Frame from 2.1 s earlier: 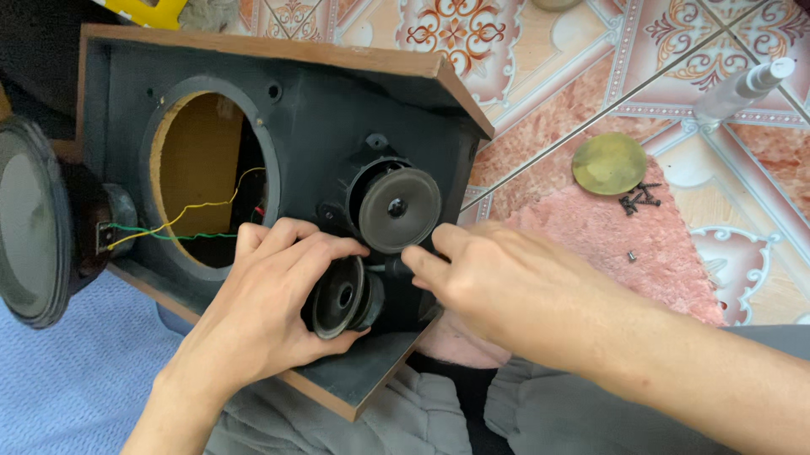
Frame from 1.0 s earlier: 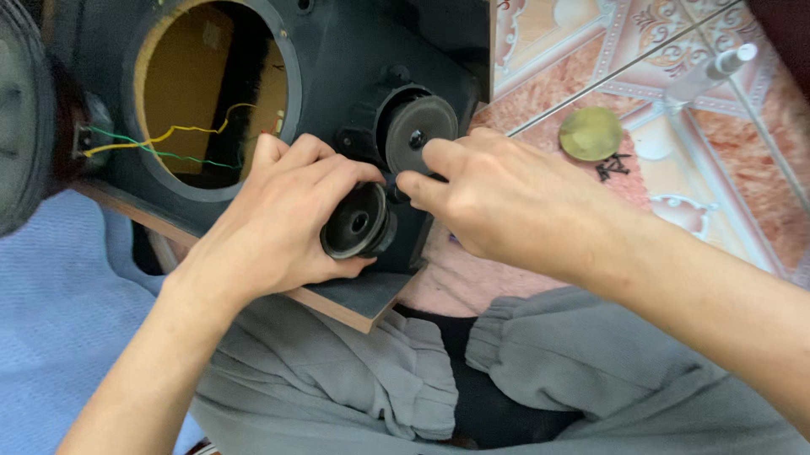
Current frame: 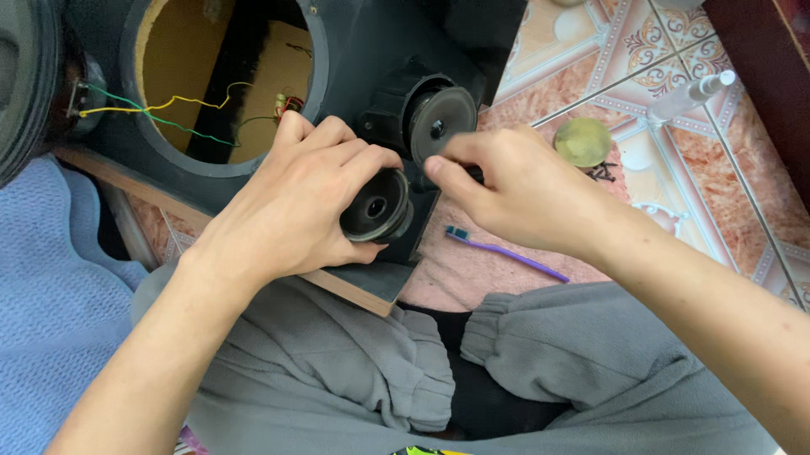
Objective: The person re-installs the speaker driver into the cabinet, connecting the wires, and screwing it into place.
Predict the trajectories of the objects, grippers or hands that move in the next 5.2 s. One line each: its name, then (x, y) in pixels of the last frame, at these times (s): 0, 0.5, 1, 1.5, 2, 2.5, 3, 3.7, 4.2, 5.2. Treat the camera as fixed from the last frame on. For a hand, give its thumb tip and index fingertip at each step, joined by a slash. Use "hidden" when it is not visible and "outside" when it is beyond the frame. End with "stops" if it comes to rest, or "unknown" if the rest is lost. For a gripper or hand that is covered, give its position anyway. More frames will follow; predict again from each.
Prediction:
black-handled screwdriver: (430, 181) (434, 184) (432, 183) (432, 183) (431, 184) (425, 184) (420, 180) (433, 183) (471, 208) (435, 237)
left hand: (378, 251)/(395, 176) (376, 248)/(394, 174) (378, 242)/(395, 175) (377, 248)/(400, 171) (377, 252)/(399, 169) (378, 254)/(398, 172) (378, 250)/(395, 172) (376, 248)/(390, 175) (378, 265)/(404, 169) (381, 275)/(348, 137)
right hand: (435, 174)/(475, 196) (452, 199)/(438, 184) (450, 194)/(441, 180) (445, 176)/(441, 187) (448, 207)/(449, 192) (451, 214)/(441, 195) (441, 205)/(445, 194) (434, 189)/(442, 193) (489, 218)/(479, 218) (406, 222)/(388, 243)

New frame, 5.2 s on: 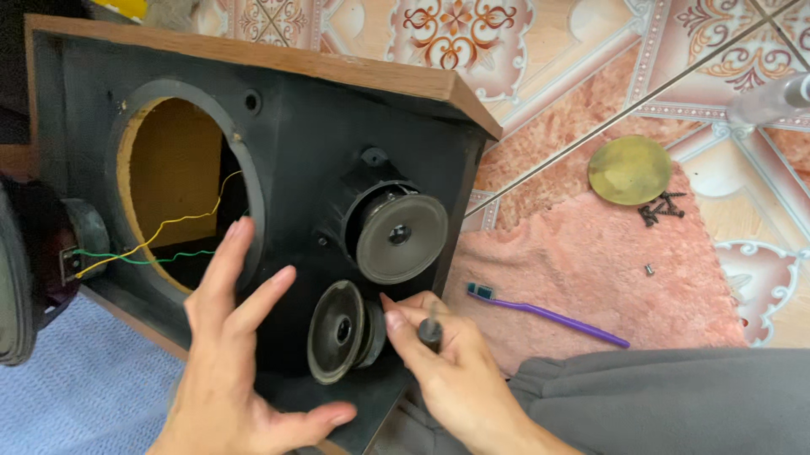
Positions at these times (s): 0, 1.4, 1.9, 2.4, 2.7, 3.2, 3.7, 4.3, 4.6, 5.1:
wood-sided black speaker cabinet: (266, 221) (266, 215) (232, 206) (183, 208) (139, 201) (200, 199) (197, 196) (178, 195) (195, 193) (102, 373)
large round woofer driver: (25, 263) (25, 263) (25, 263) (25, 263) (25, 263) outside outside outside hidden hidden
black-handled screwdriver: (430, 330) (575, 164) (504, 235) (442, 265) (398, 261) (444, 271) (445, 270) (433, 257) (449, 248) (493, 451)
left hand: (347, 420)/(287, 279) (304, 423)/(147, 358) (268, 380)/(136, 291) (186, 355)/(73, 329) (99, 353)/(87, 323) outside (59, 106)/(34, 106) (200, 180)/(153, 106) outside outside
right hand: (394, 319)/(379, 342) (512, 161)/(579, 200) (462, 225)/(529, 267) (403, 246)/(454, 305) (365, 245)/(424, 312) (401, 249)/(453, 294) (408, 252)/(458, 300) (398, 248)/(452, 299) (415, 237)/(475, 286) (404, 374)/outside

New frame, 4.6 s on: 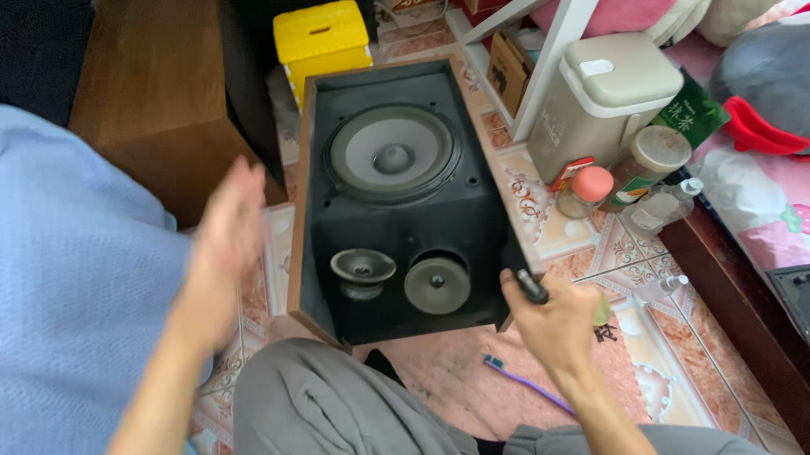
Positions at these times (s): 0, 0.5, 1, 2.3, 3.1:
wood-sided black speaker cabinet: (399, 209) (443, 243) (434, 274) (413, 275) (413, 277)
black-handled screwdriver: (532, 287) (628, 290) (630, 336) (425, 295) (416, 284)
left hand: (287, 247)/(289, 188) (305, 275)/(279, 224) (276, 257)/(268, 213) (380, 303)/(326, 279) (382, 299)/(334, 283)
right hand: (512, 277)/(539, 313) (575, 283)/(648, 336) (580, 318)/(663, 387) (452, 291)/(428, 294) (445, 287)/(423, 288)

